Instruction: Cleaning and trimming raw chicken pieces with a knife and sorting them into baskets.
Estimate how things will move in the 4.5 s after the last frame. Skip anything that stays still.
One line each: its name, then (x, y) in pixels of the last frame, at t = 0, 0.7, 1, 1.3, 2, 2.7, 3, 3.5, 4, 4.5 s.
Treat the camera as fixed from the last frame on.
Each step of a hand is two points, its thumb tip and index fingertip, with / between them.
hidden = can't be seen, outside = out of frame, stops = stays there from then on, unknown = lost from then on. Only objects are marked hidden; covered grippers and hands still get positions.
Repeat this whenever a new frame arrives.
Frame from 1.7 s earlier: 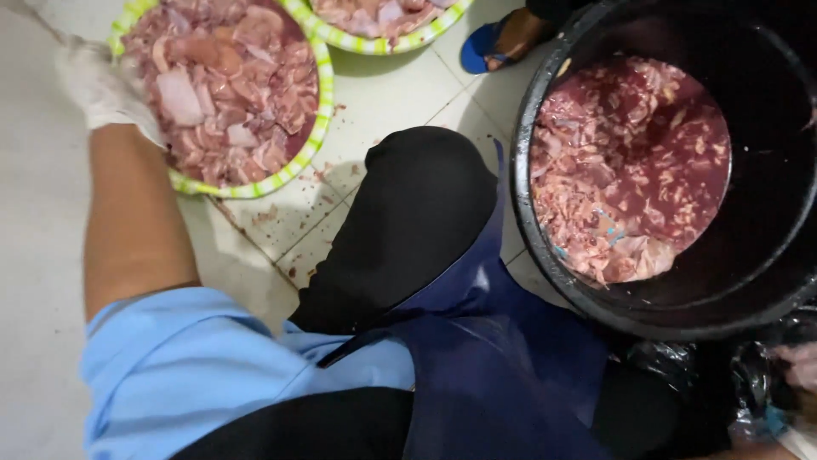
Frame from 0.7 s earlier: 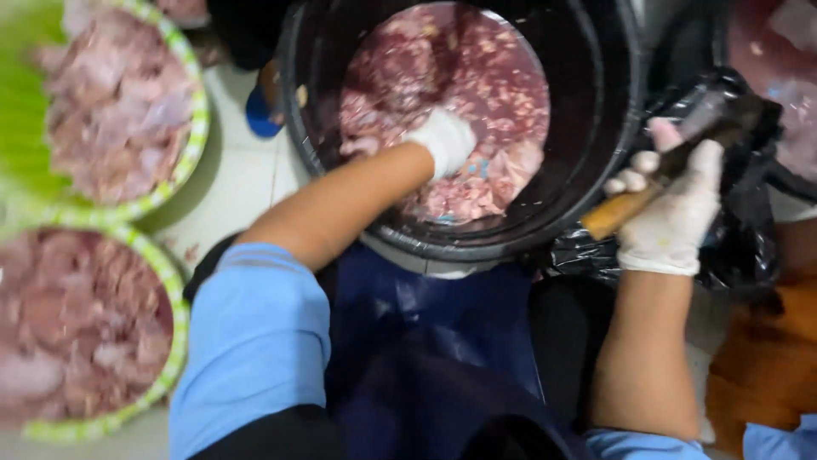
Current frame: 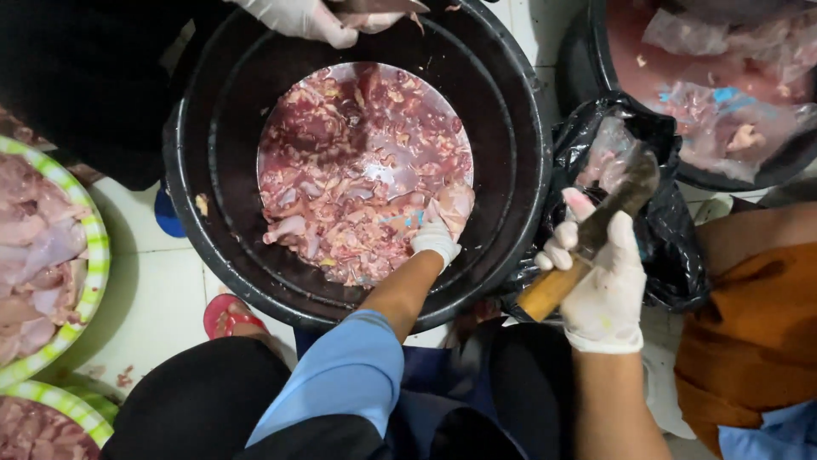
knife with wooden handle: (594, 233) (590, 227) (582, 228) (580, 227) (548, 224) (539, 235) (517, 261) outside (489, 314) (431, 292)
raw chicken leg piece: hidden hidden hidden hidden hidden hidden hidden (317, 268) (338, 255) (399, 256)
left hand: (465, 246)/(439, 213) (455, 223)/(433, 209) (447, 207)/(425, 206) (446, 186)/(421, 201) (333, 198)/(314, 175) (344, 184)/(335, 177) (354, 194)/(349, 176) (324, 299)/(315, 281) (346, 287)/(338, 242) (387, 247)/(383, 219)
right hand: (625, 213)/(569, 192) (621, 215)/(571, 194) (610, 212)/(567, 194) (607, 212)/(562, 192) (569, 214)/(528, 199) (546, 219)/(514, 194) (503, 229)/(491, 210) outside (540, 301)/(458, 259) (449, 255)/(422, 285)

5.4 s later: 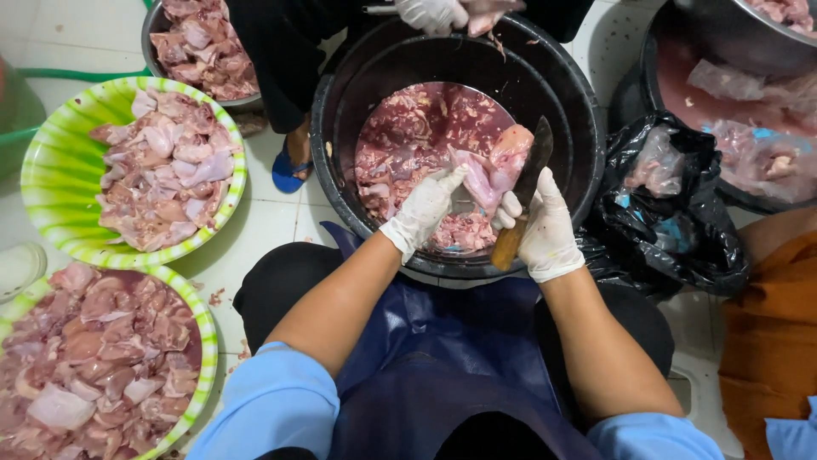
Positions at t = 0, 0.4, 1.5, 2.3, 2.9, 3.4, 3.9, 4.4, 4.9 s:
knife with wooden handle: (525, 192) (509, 196) (474, 187) (470, 178) (469, 174) (512, 164) (535, 179) (474, 188) (483, 179)
raw chicken leg piece: (493, 169) (485, 168) (484, 200) (467, 198) (471, 199) (483, 196) (471, 188) (459, 196) (468, 198)
left hand: (477, 166)/(471, 163) (492, 195)/(482, 164) (477, 186)/(476, 182) (465, 191)/(454, 191) (469, 196)/(462, 195) (476, 183)/(473, 178) (458, 153)/(462, 161) (476, 170)/(466, 166) (487, 176)/(479, 165)
right hand: (549, 168)/(514, 190) (523, 168)/(498, 196) (478, 210)/(479, 168) (469, 190)/(471, 167) (476, 191)/(478, 166) (512, 174)/(515, 156) (500, 196)/(525, 150) (464, 208)/(470, 164) (478, 186)/(486, 152)

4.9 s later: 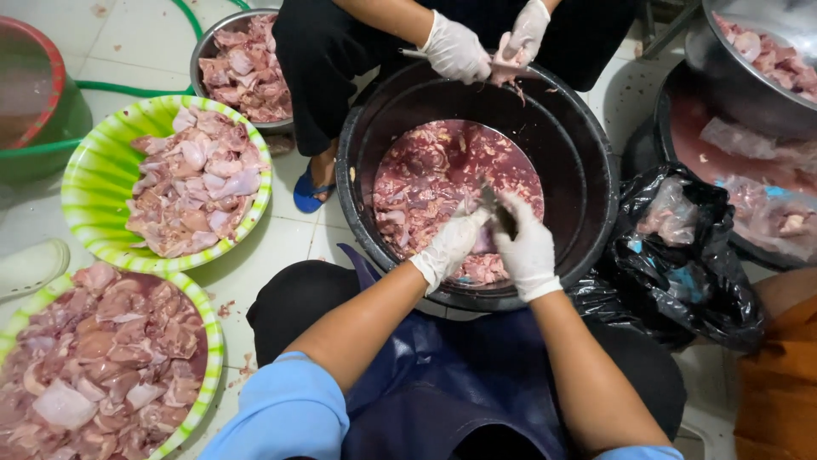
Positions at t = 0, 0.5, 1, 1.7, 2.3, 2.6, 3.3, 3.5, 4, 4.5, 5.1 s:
knife with wooden handle: (499, 213) (518, 205) (493, 222) (564, 215) (540, 222) (553, 220) (540, 227) (532, 230) (548, 225) (529, 225) (540, 224)
raw chicken leg piece: (483, 230) (492, 230) (489, 234) (529, 201) (484, 193) (474, 186) (480, 193) (480, 195) (482, 191) (476, 185) (485, 184)
left hand: (502, 210)/(495, 200) (503, 217)/(499, 214) (490, 219)/(486, 204) (499, 204)/(504, 237) (507, 191)/(502, 175) (462, 176)/(466, 172) (474, 178)/(482, 182) (471, 181)/(482, 183) (477, 190)/(490, 179) stops
right hand: (493, 219)/(503, 188) (507, 209)/(518, 177) (470, 239)/(485, 220) (540, 204)/(550, 202) (519, 214)/(523, 208) (562, 194)/(534, 195) (547, 197)/(517, 196) (532, 211)/(516, 189) (563, 201)/(536, 195) (541, 204)/(521, 203) (557, 205)/(528, 208)

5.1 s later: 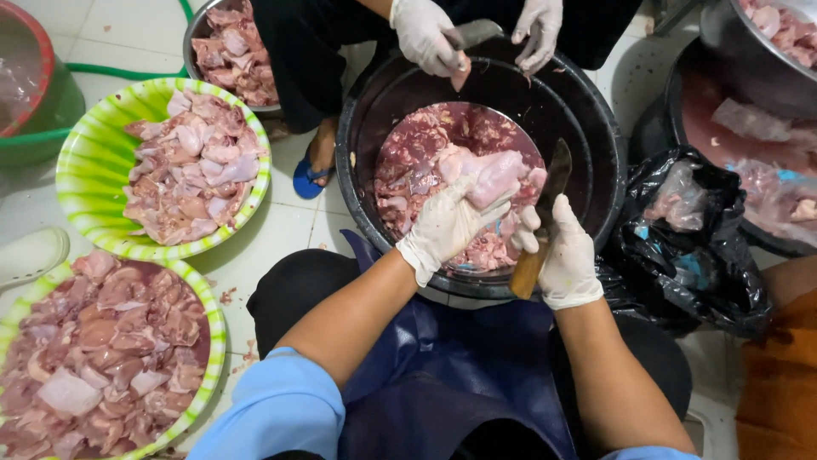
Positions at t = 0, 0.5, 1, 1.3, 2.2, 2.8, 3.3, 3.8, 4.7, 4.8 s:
knife with wooden handle: (544, 217) (528, 224) (535, 222) (515, 230) (530, 228) (564, 223) (546, 271) (546, 277) (546, 241) (536, 260)
raw chicken leg piece: (488, 175) (483, 176) (487, 176) (486, 178) (488, 176) (493, 182) (504, 217) (498, 228) (506, 213) (509, 211)
left hand: (475, 178)/(495, 166) (476, 179)/(495, 164) (474, 180)/(488, 168) (484, 178)/(495, 166) (474, 183)/(489, 168) (512, 213)/(515, 192) (498, 229)/(507, 208) (490, 223)/(510, 208) (488, 216)/(504, 188) (496, 221)/(506, 190)
right hand: (561, 197)/(531, 200) (537, 204)/(527, 179) (548, 203)/(533, 182) (538, 205)/(512, 222) (544, 208)/(533, 194) (580, 201)/(567, 171) (526, 228)/(536, 179) (520, 235)/(526, 185) (547, 218)/(534, 175) (524, 227)/(516, 199)

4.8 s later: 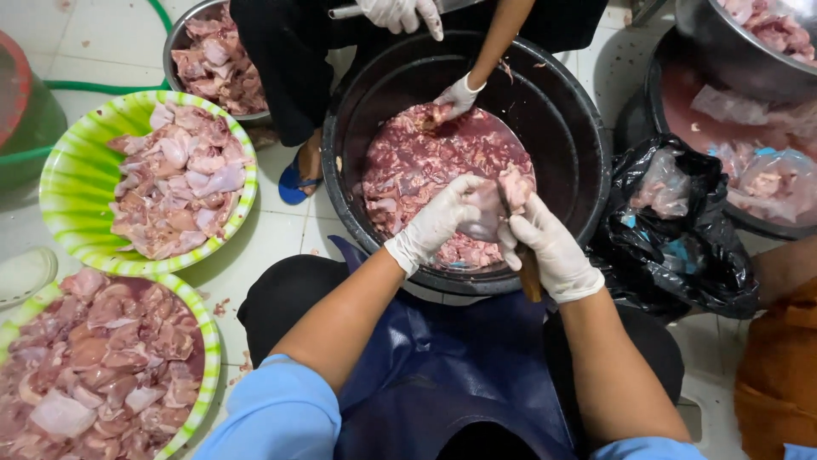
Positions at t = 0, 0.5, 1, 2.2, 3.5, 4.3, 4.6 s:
knife with wooden handle: (523, 249) (534, 214) (530, 212) (520, 216) (493, 210) (530, 216) (538, 216)
raw chicken leg piece: (495, 202) (491, 198) (491, 197) (488, 201) (478, 193) (498, 208) (504, 200)
left hand: (484, 213)/(492, 182) (500, 205)/(495, 180) (493, 202)/(492, 186) (491, 205)/(494, 197) (439, 150)/(467, 185) (499, 212)/(479, 153) (477, 201)/(476, 170)
right hand: (510, 217)/(501, 190) (538, 183)/(521, 165) (530, 187)/(516, 176) (518, 194)/(505, 174) (480, 233)/(492, 189) (513, 198)/(510, 209) (524, 219)/(520, 212)

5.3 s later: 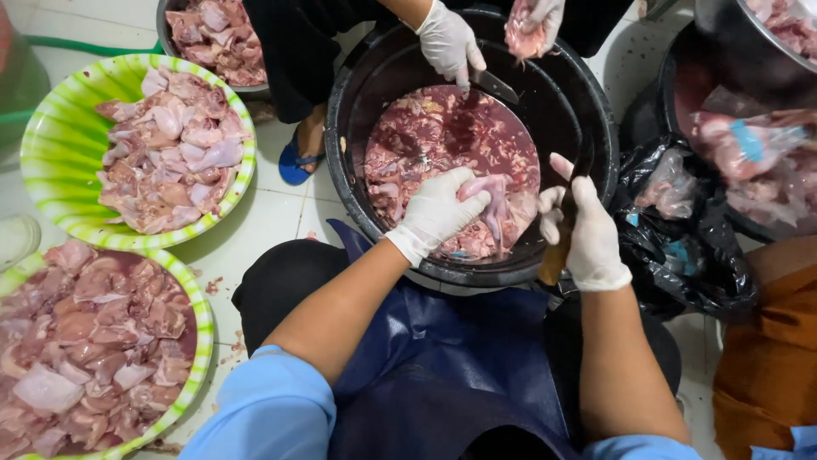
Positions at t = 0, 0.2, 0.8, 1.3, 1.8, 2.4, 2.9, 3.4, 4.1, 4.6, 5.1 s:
knife with wooden handle: (567, 215) (539, 257) (536, 238) (526, 235) (531, 239) (564, 212) (563, 207) (571, 210) (589, 208) (549, 205) (592, 212)
raw chicken leg piece: (488, 202) (489, 203) (493, 202) (489, 202) (492, 201) (493, 201) (507, 209) (521, 208) (504, 207) stops
left hand: (488, 198)/(477, 193) (493, 198)/(475, 196) (494, 199)/(476, 198) (490, 200)/(473, 199) (491, 197)/(477, 196) (486, 193)/(481, 192) (532, 200)/(530, 198) (526, 216)/(525, 200) (505, 200)/(502, 191) (510, 215)/(506, 199) (504, 189)/(517, 185)
right hand: (569, 181)/(549, 161) (519, 211)/(523, 168) (519, 205)/(522, 164) (513, 221)/(519, 168) (518, 221)/(520, 175) (541, 204)/(553, 169) (549, 185)/(548, 188) (558, 183)/(548, 185) (551, 195)/(573, 175) (527, 195)/(538, 173) (551, 193)/(571, 173)

